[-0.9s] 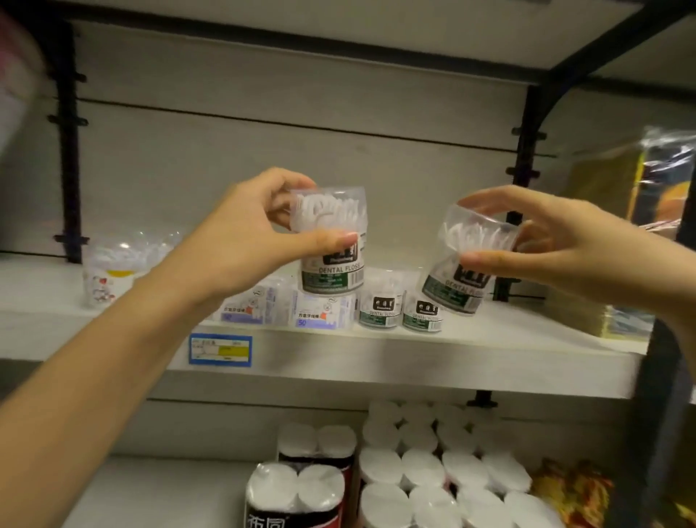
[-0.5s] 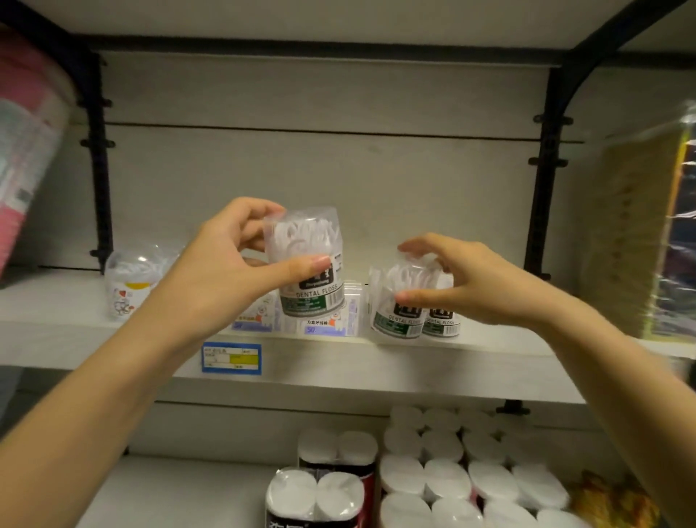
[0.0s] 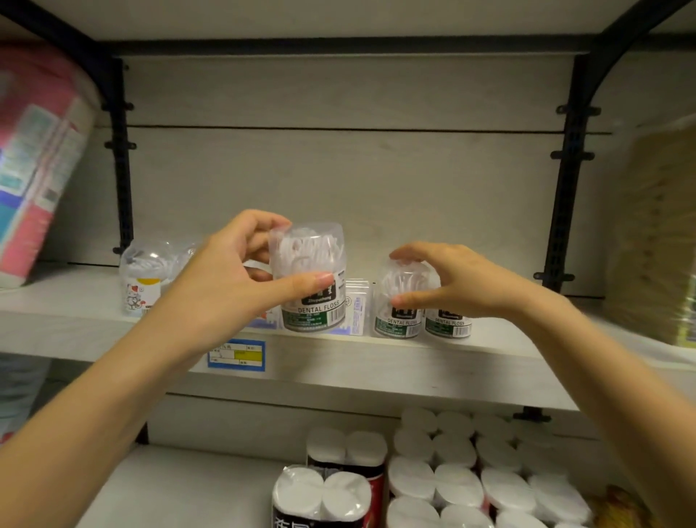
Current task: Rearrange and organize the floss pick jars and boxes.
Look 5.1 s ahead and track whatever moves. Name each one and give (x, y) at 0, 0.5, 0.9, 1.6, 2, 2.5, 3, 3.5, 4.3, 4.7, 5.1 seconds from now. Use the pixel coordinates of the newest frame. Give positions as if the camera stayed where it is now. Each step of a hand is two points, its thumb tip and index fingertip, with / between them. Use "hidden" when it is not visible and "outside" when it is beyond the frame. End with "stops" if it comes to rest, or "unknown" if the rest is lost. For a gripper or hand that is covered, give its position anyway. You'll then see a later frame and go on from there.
floss pick jar with green and black label: (310, 278) (368, 295) (499, 285) (475, 306) (457, 305) (453, 309) (447, 307) (456, 314) stops
clear floss pick box with purple label: (264, 317) (264, 317) (264, 317) (264, 317) (264, 317) (264, 317) (264, 317) (264, 317) (251, 299) (256, 302) (259, 304)
left hand: (328, 283)/(307, 223) (396, 299)/(365, 237) (454, 280)/(444, 243) (449, 274)/(454, 279) (420, 256)/(414, 264) (416, 255)/(409, 269) (412, 257)/(406, 258) (310, 258)/(322, 251) (274, 307)/(295, 284) (274, 304)/(297, 279) (248, 237)/(266, 215)
right hand: (388, 300)/(386, 253) (406, 256)/(386, 218) (496, 263)/(494, 222) (463, 285)/(470, 251) (441, 283)/(452, 251) (433, 294)/(451, 262) (452, 250)/(442, 253) (368, 265)/(359, 252) (323, 316)/(332, 279) (319, 319)/(341, 293) (304, 296)/(326, 257)

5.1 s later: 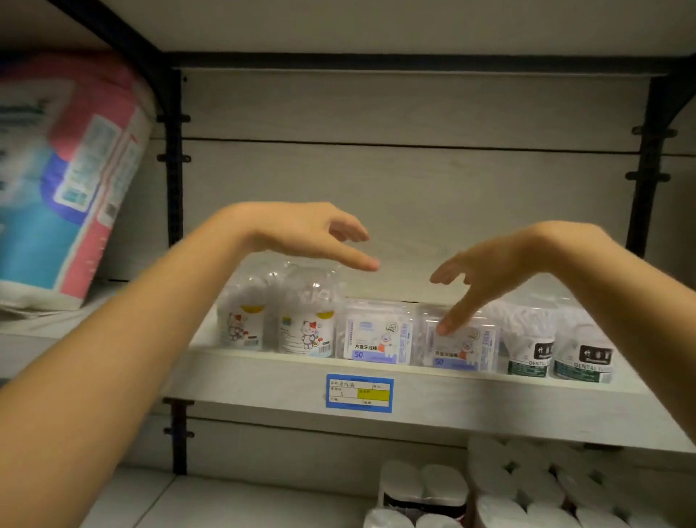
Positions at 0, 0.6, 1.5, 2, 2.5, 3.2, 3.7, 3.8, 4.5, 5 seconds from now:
floss pick jar with green and black label: (584, 344) (584, 344) (584, 344) (584, 344) (584, 344) (584, 344) (570, 339) (571, 340) (571, 338) (564, 338)
floss pick jar with green and black label: (527, 340) (527, 340) (527, 340) (527, 340) (527, 340) (527, 340) (523, 338) (519, 337) (515, 334) (508, 334)
domed floss jar with cartoon cat label: (246, 310) (230, 307) (245, 306) (238, 305) (247, 312) stops
left hand: (379, 264)/(375, 238) (238, 292)/(248, 259) (274, 249)/(289, 252) (273, 259)/(285, 262) (391, 312)/(391, 280) (410, 307)/(394, 283) (564, 315)/(545, 281) (559, 317)/(541, 287) (541, 258)/(521, 267) (531, 279)/(504, 287)
right hand: (434, 327)/(424, 281) (266, 291)/(284, 253) (324, 266)/(316, 257) (319, 264)/(315, 256) (446, 346)/(427, 297) (467, 290)/(448, 262) (597, 325)/(579, 291) (603, 327)/(582, 295) (614, 270)/(570, 266) (594, 269)/(554, 273)

